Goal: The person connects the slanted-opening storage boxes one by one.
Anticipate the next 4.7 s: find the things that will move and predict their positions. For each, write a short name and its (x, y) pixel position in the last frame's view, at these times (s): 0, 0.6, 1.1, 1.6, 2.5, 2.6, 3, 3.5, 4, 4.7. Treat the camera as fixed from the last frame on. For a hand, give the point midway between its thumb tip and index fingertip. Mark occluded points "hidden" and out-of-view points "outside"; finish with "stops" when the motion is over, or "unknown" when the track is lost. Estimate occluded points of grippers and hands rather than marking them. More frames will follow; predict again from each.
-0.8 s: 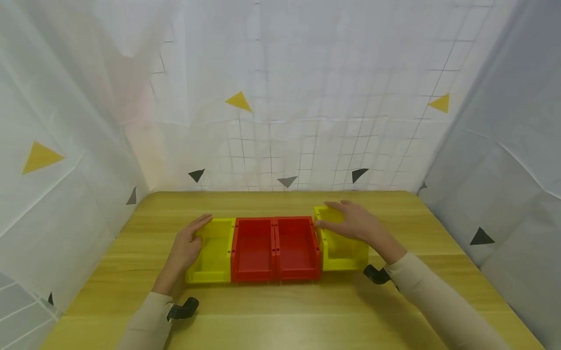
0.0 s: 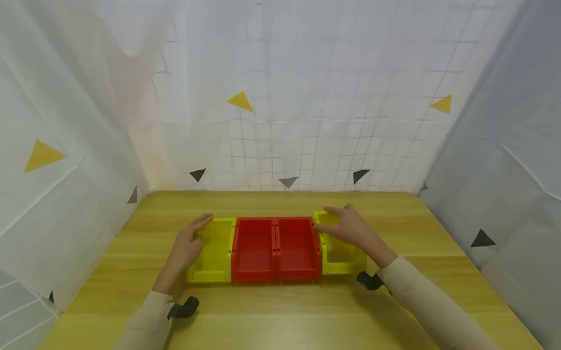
right hand: (326, 219) (325, 221) (325, 223) (325, 224) (326, 225) (327, 224) (333, 222) (353, 218) (356, 226) (357, 229)

